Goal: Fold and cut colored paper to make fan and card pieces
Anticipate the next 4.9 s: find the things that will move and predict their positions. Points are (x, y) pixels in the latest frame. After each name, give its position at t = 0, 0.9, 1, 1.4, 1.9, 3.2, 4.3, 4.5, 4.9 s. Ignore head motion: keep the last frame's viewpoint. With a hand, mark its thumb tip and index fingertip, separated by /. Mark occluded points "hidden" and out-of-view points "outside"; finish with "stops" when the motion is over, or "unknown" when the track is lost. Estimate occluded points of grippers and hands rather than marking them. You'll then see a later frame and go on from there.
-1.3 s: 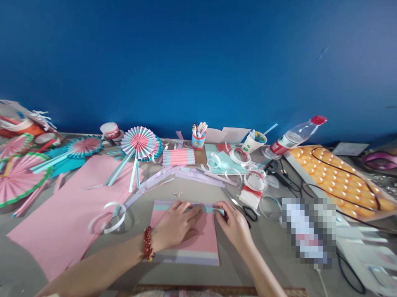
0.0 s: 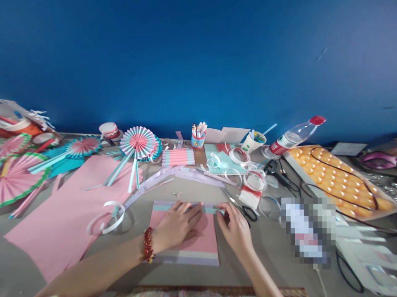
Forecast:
left hand: (199, 234)/(203, 213) (201, 234)/(203, 212) (201, 234)/(203, 212) (200, 234)/(202, 211) (201, 233)/(206, 215) (199, 207)/(205, 209) stops
right hand: (221, 211)/(219, 211) (217, 219)/(207, 209) (216, 222)/(207, 212) (221, 214)/(218, 200) (215, 207)/(212, 205) (215, 220)/(206, 212) (214, 219)/(205, 211) (213, 219)/(205, 212) (213, 217)/(205, 207)

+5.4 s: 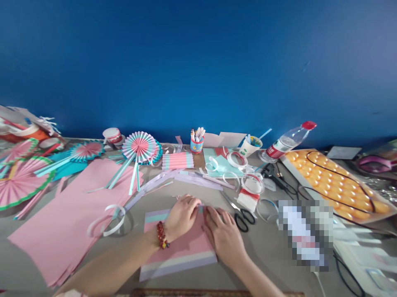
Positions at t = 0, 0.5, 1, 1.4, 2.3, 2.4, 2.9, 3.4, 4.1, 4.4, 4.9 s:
pink card with pastel striped edges: (179, 241) (178, 240) (178, 240) (178, 240) (177, 240) (177, 239) (171, 243) (178, 234) (180, 207) (186, 202) (156, 162)
small mint paper scrap: hidden (206, 208) (208, 207) (209, 207) (215, 207) stops
black-handled scissors: (241, 215) (241, 215) (241, 215) (241, 215) (241, 215) (241, 215) (241, 215) (241, 219) (239, 217) (249, 225) (249, 225)
left hand: (196, 207)/(201, 207) (192, 208)/(204, 198) (194, 214)/(204, 207) (195, 218)/(205, 212) (189, 205)/(194, 201) (185, 210)/(188, 202) (190, 214)/(192, 207) (190, 204)/(191, 206) (193, 173)/(188, 178) (180, 193)/(180, 182) (141, 152)/(137, 155)
right hand: (206, 223)/(201, 212) (205, 212)/(204, 198) (213, 204)/(208, 201) (213, 205)/(208, 204) (219, 205)/(214, 206) (218, 205)/(213, 205) (203, 209)/(200, 210) (243, 219)/(243, 216) (230, 212)/(228, 201) (214, 201)/(217, 210) (225, 210)/(221, 210)

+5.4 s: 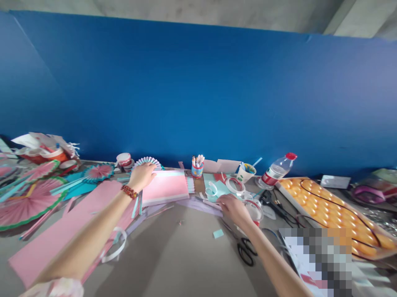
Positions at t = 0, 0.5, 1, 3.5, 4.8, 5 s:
pink card with pastel striped edges: (164, 186) (152, 180) stops
plastic pack of pastel paper: (218, 188) (218, 188) (219, 188) (170, 201) (174, 202) (173, 204)
left hand: (156, 173)/(157, 171) (195, 217)/(196, 218) (215, 200)/(213, 200) (157, 212)/(155, 207) (166, 212)/(173, 205) (167, 215)/(175, 210)
right hand: (222, 203)/(218, 204) (226, 202)/(227, 203) (227, 201)/(228, 205) (205, 220)/(202, 204) (201, 219)/(207, 222) (202, 221)/(204, 225)

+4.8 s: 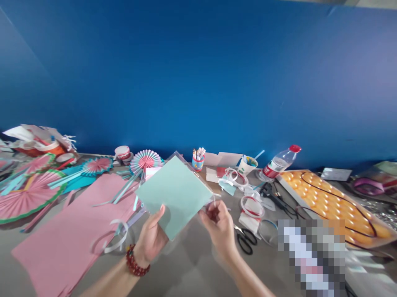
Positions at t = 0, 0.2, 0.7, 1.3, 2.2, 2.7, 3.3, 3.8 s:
plastic pack of pastel paper: (174, 196) (173, 197) (171, 198) (173, 199) (162, 193) (163, 196) (177, 209) (185, 229)
mint square paper sheet: (174, 196) (174, 198) (171, 200) (174, 201) (191, 215) (208, 239) (160, 259) (160, 259)
left hand: (167, 205)/(174, 198) (168, 208)/(176, 203) (168, 211)/(179, 207) (172, 215)/(179, 211) (157, 201)/(164, 190) (140, 193)/(158, 187) (158, 217)/(164, 209) (173, 234)/(181, 227)
right hand: (201, 211)/(207, 214) (203, 214)/(205, 218) (197, 212)/(199, 213) (200, 212)/(202, 221) (219, 223)/(221, 227) (236, 225)/(240, 225) (220, 225)/(220, 205) (205, 228)/(199, 221)

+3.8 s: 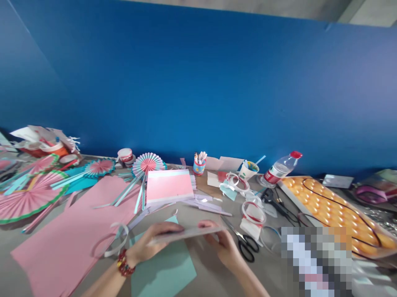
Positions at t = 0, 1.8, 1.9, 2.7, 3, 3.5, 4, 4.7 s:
plastic pack of pastel paper: (187, 233) (228, 181) (225, 183) (220, 185) stops
mint square paper sheet: (164, 266) (164, 266) (164, 266) (164, 266) (164, 266) (164, 266) (173, 261) (186, 256)
white tape roll with red core: (239, 185) hidden hidden hidden (243, 180) (226, 182) stops
left hand: (174, 238)/(182, 231) (177, 226)/(182, 229) (177, 226)/(182, 229) (177, 229)/(183, 230) (178, 227)/(183, 229) (170, 224)/(176, 226) (165, 278)/(181, 252) (174, 253)/(188, 238)
right hand: (206, 233)/(200, 226) (244, 187)/(247, 186) (239, 189)/(240, 185) (246, 187)/(241, 187) (256, 183)/(252, 182) (229, 191)/(224, 186) (202, 271)/(192, 257) (217, 269)/(209, 247)

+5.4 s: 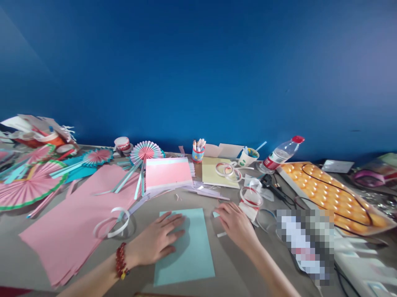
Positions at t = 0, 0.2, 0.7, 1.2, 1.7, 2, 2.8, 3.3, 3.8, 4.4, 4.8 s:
small mint paper scrap: (216, 214) (216, 214) (215, 217) (217, 215) (200, 215) (187, 221) (180, 240) (175, 241) (171, 244) (170, 248) (170, 248)
mint square paper sheet: (184, 245) (183, 244) (186, 240) (186, 241) (186, 241) (186, 241) (192, 225) stops
left hand: (173, 247)/(186, 233) (168, 243)/(180, 229) (171, 238)/(182, 223) (167, 226)/(176, 212) (185, 221)/(189, 210) (185, 224)/(185, 228) (174, 232)/(182, 224) (166, 244)/(176, 236) (163, 244)/(176, 235) (156, 260)/(170, 255) (156, 260)/(171, 257)
right hand: (221, 215)/(215, 214) (221, 214)/(217, 213) (218, 212)/(216, 214) (219, 215)/(216, 217) (199, 216)/(198, 214) (192, 224)/(189, 222) (188, 241)/(181, 242) (179, 244)/(175, 248) (180, 249)/(174, 249) stops

